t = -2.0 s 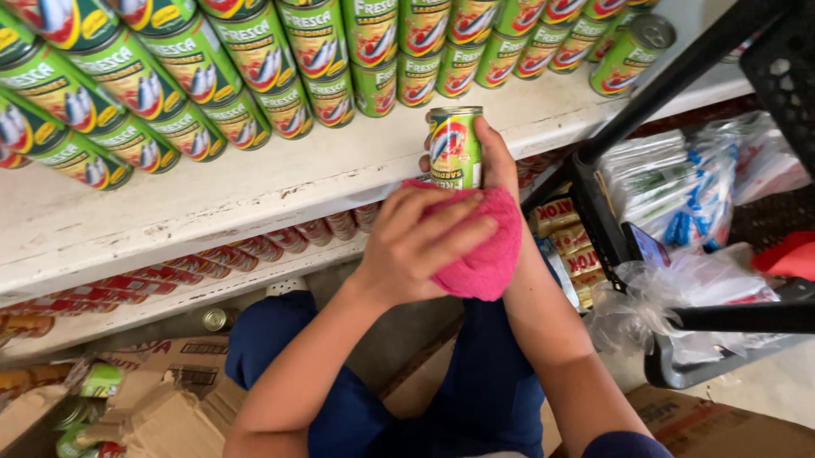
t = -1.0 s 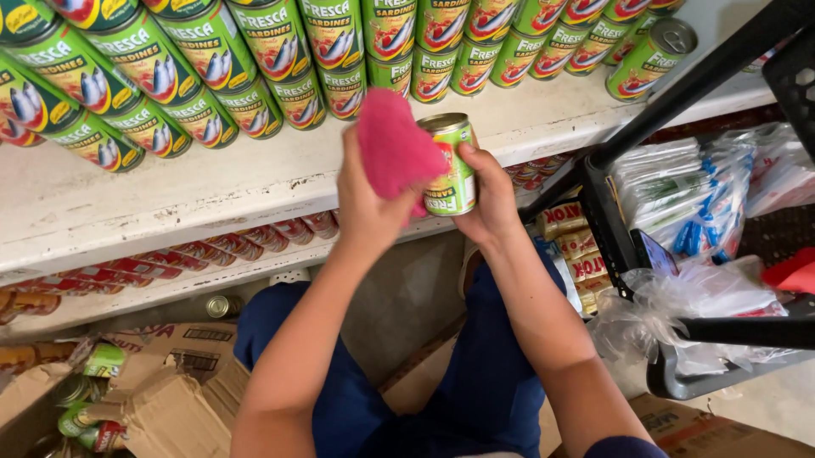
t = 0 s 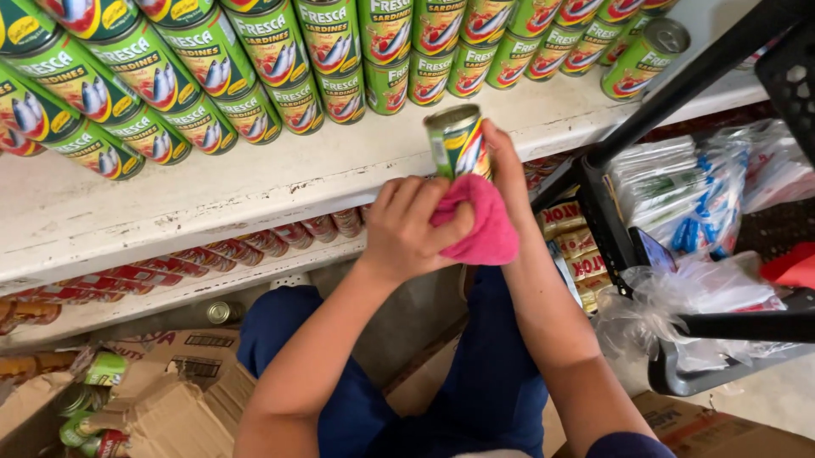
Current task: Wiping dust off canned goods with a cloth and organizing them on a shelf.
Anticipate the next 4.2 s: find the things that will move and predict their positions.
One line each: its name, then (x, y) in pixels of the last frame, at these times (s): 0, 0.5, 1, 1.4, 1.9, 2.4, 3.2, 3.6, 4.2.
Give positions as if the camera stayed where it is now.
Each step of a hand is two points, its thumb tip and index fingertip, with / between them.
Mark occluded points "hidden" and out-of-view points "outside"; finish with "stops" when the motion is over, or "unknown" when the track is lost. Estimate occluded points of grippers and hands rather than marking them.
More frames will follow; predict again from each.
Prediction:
pink cloth: (479, 223) (472, 205) (395, 155) (409, 155) (415, 164) (412, 161) (400, 154) (454, 179) (463, 187)
green sardine can: (460, 146) (464, 146) (464, 172) (475, 172) (471, 173) (465, 176) (458, 174) (480, 139) (472, 138)
left hand: (479, 235)/(466, 201) (475, 219)/(458, 186) (437, 175)/(366, 116) (435, 175)/(390, 138) (436, 183)/(401, 153) (435, 179)/(394, 146) (432, 172)/(379, 139) (467, 198)/(438, 143) (489, 215)/(471, 162)
right hand: (490, 122)/(449, 130) (499, 122)/(445, 117) (435, 199)/(453, 135) (457, 177)/(468, 140) (447, 184)/(459, 145) (446, 185)/(455, 145) (443, 189)/(452, 139) (503, 127)/(472, 115) (494, 131)/(450, 144)

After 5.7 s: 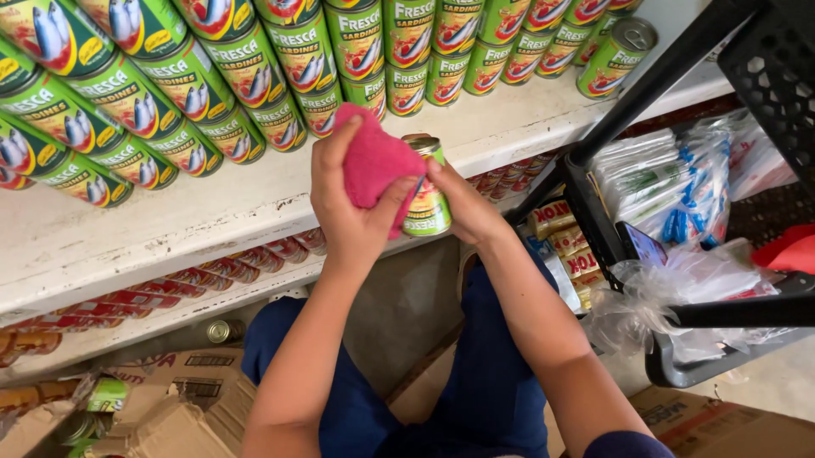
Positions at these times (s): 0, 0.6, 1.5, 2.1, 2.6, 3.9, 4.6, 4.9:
pink cloth: (376, 165) (395, 167) (406, 173) (413, 186) (391, 169) (382, 238) (424, 227) (416, 201)
green sardine can: (424, 187) (444, 175) (469, 152) (470, 152) (466, 158) (473, 145) (465, 137) (462, 131)
left hand: (418, 176)/(360, 124) (414, 161)/(380, 118) (427, 185)/(410, 151) (433, 205)/(421, 164) (417, 181)/(390, 145) (404, 233)/(396, 176) (457, 235)/(444, 171) (444, 205)/(420, 131)
right hand: (432, 157)/(403, 149) (478, 126)/(430, 132) (481, 127)/(456, 129) (485, 129)/(462, 124) (479, 132)/(456, 131) (492, 123)/(480, 118) (487, 126)/(505, 98) (463, 145)/(498, 112)

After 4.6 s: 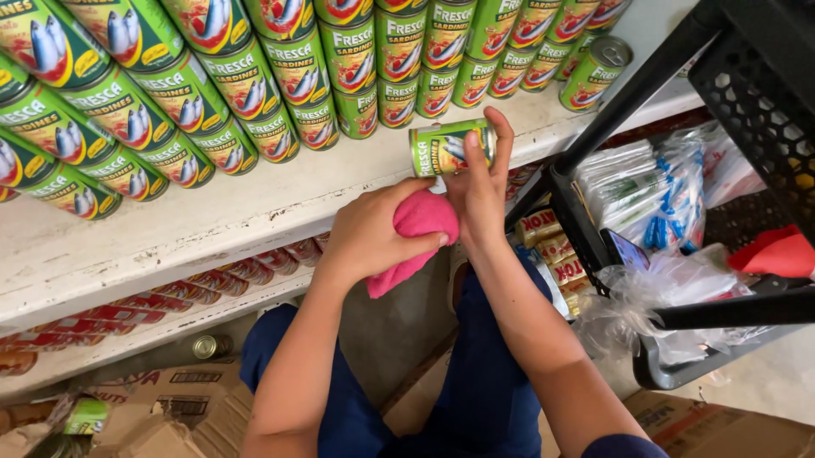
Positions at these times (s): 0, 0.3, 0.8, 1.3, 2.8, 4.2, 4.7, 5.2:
pink cloth: (415, 237) (406, 211) (451, 179) (518, 162) (529, 150) (413, 171) (419, 159) (406, 144)
green sardine can: (452, 148) (450, 142) (471, 125) (531, 103) (565, 81) (546, 75) stops
left hand: (448, 243)/(433, 181) (434, 214)/(408, 143) (478, 186)/(442, 104) (534, 170)/(519, 83) (547, 166)/(543, 81) unknown
right hand: (474, 137)/(490, 109) (451, 156)/(484, 123) (476, 149)/(496, 108) (537, 125)/(556, 102) (582, 125)/(584, 102) (445, 129)/(425, 124) (457, 123)/(440, 113) (452, 112)/(422, 105)

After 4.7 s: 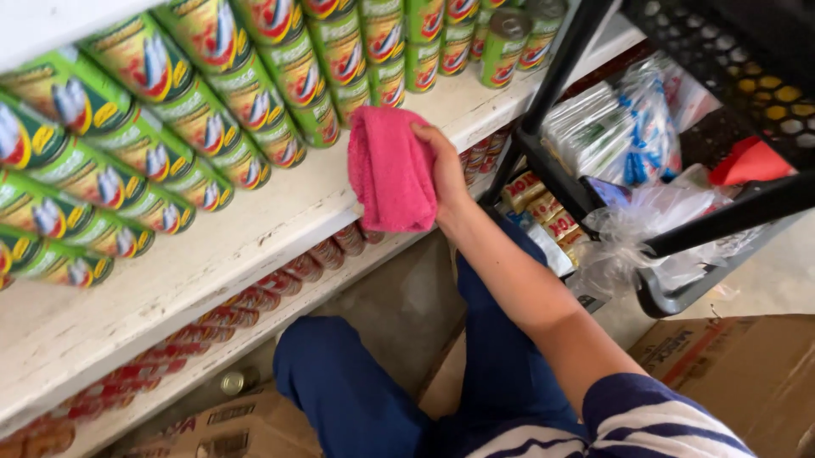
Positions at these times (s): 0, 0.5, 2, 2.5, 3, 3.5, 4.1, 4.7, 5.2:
pink cloth: (391, 169) (375, 158) (313, 236) (312, 261) (323, 259) (323, 254) (325, 264) stops
right hand: (419, 126)/(400, 120) (411, 117)/(381, 116) (321, 257)/(295, 241) (320, 277)/(294, 274) (324, 280)/(306, 273) (328, 275)/(306, 267) (332, 285)/(299, 286) (330, 288)/(297, 287) (333, 282)/(305, 284)

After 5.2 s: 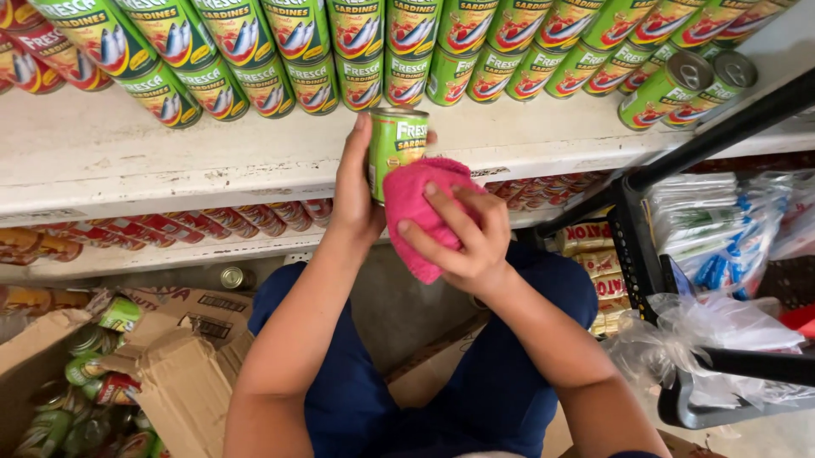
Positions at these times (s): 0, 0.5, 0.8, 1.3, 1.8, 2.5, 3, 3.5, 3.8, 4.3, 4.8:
pink cloth: (427, 212) (433, 212) (461, 183) (427, 217) (428, 229) (423, 227) (428, 226) (455, 203) (438, 222) (495, 201) (477, 213)
green sardine can: (397, 153) (401, 156) (409, 164) (395, 154) (399, 157) (392, 148) (399, 159) (411, 171) (403, 169) (416, 199) (405, 207)
left hand: (362, 119)/(410, 118) (384, 132)/(427, 120) (378, 133)/(414, 132) (376, 135)/(404, 130) (368, 126)/(410, 117) (366, 122)/(404, 128) (369, 125)/(416, 114) (384, 133)/(431, 125) (368, 132)/(424, 126) (418, 229)/(432, 168) (419, 240)/(435, 179)
right hand: (418, 231)/(403, 221) (414, 229)/(415, 217) (443, 201)/(447, 182) (416, 232)/(406, 222) (418, 243)/(404, 238) (418, 243)/(402, 230) (415, 241)/(410, 235) (436, 214)/(440, 204) (421, 234)/(418, 231) (490, 212)/(503, 187) (468, 228)/(464, 202)

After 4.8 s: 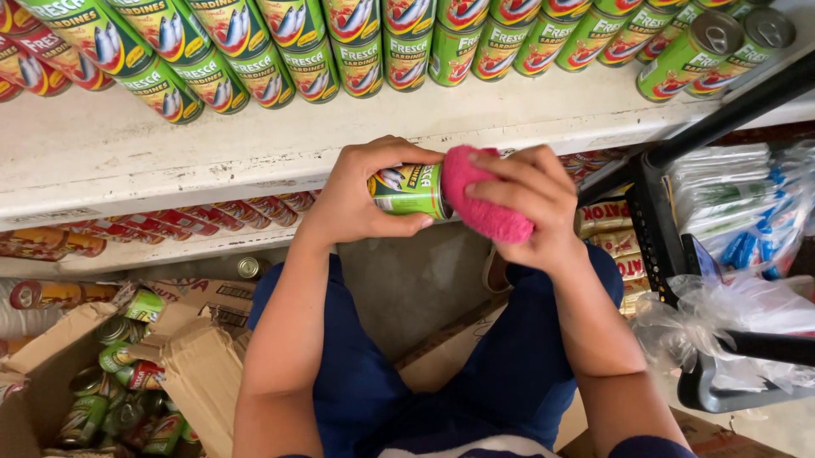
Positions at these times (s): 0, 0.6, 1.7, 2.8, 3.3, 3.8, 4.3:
pink cloth: (484, 195) (482, 199) (485, 218) (521, 195) (470, 205) (469, 206) (491, 183)
green sardine can: (409, 191) (407, 192) (413, 198) (400, 144) (417, 142) stops
left hand: (424, 224)/(440, 161) (420, 224)/(436, 164) (426, 230)/(443, 172) (398, 153)/(390, 88) (387, 116)/(413, 109) (383, 117)/(389, 101) (391, 120)/(392, 107)
right hand: (475, 211)/(470, 184) (477, 222)/(466, 191) (489, 240)/(472, 207) (520, 206)/(523, 160) (454, 202)/(464, 174) (454, 214)/(463, 177) (478, 178)/(490, 153)

